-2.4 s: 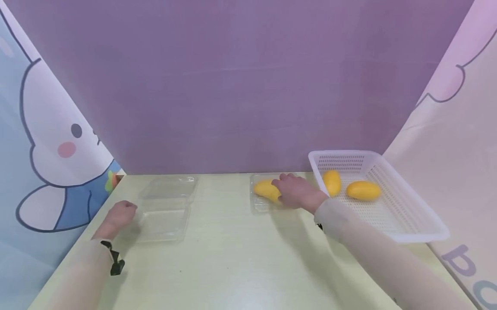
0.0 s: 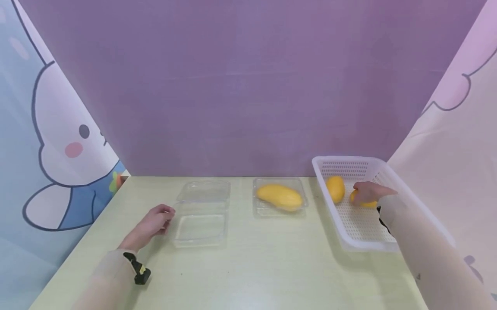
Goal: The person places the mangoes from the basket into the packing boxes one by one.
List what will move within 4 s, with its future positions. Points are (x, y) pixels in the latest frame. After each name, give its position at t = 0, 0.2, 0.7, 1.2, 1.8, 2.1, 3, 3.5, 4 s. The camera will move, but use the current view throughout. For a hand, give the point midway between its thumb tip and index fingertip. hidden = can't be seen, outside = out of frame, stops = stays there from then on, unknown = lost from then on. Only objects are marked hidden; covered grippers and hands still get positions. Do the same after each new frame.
clear plastic clamshell box: (202, 213) (204, 213) (206, 213) (210, 215) (214, 215) (214, 216) (218, 217) stops
yellow mango: (365, 199) (365, 199) (365, 207) (361, 212) (358, 203) (356, 198) (348, 187) (333, 184) (318, 186)
left hand: (171, 214) (172, 214) (175, 214) (179, 215) (183, 216) (184, 216) (187, 218) stops
right hand: (354, 196) (357, 198) (355, 206) (348, 208) (343, 200) (340, 194) (333, 180) (320, 175) (307, 177)

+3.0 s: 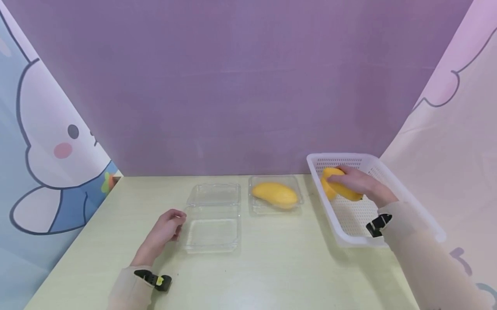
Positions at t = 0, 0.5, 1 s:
yellow mango: (342, 184) (328, 181) (313, 184)
right hand: (328, 178) (315, 173) (302, 175)

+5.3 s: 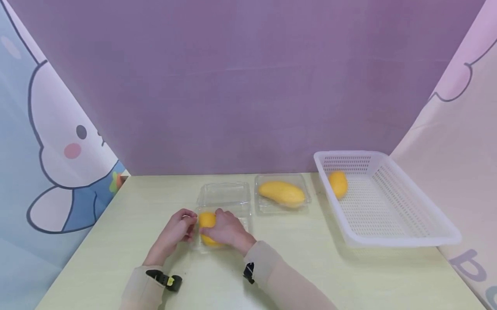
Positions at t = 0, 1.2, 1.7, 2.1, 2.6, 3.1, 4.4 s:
right hand: (207, 223) (222, 215) (247, 199) (262, 189) (280, 178) (305, 164) (332, 168)

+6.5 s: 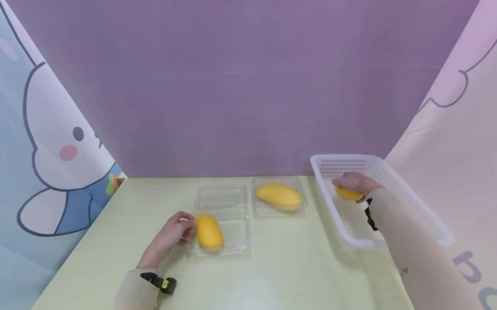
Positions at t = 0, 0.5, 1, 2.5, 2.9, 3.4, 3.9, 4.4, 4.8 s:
yellow mango: (349, 190) (346, 185) (344, 181) (313, 174) (300, 180) (283, 187) (268, 192) (254, 200) (245, 206)
right hand: (338, 187) (333, 181) (330, 174) (303, 163) (291, 169) (275, 176) (261, 183) (247, 193) (237, 199)

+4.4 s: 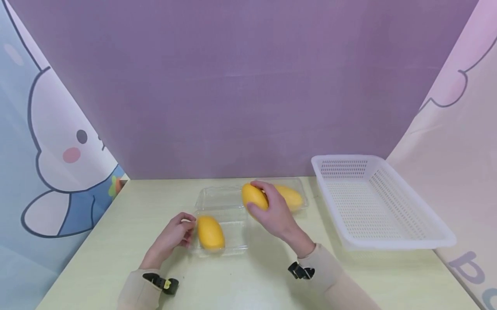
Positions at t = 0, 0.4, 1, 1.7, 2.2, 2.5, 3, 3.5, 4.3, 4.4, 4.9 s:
yellow mango: (256, 201) (246, 207) (240, 211) (230, 219) (230, 225) (230, 225) (232, 227) stops
right hand: (248, 194) (239, 200) (232, 205) (221, 213) (221, 219) (222, 219) (224, 222) (225, 216) (236, 206) (236, 206) (237, 200)

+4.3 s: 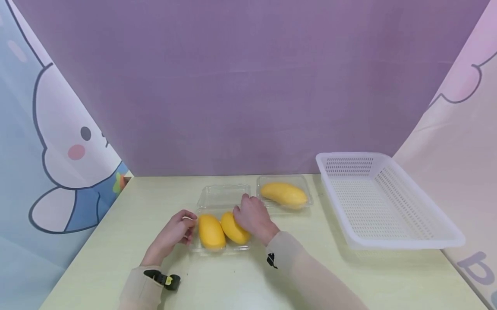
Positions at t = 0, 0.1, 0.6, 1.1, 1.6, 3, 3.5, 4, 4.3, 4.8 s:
clear plastic clamshell box: (224, 218) (224, 218) (222, 216) (222, 213) (222, 213) (221, 222) (221, 226) stops
right hand: (239, 204) (239, 203) (239, 198) (243, 187) (246, 179) (249, 193) (249, 208) (249, 222) (248, 228) (249, 239)

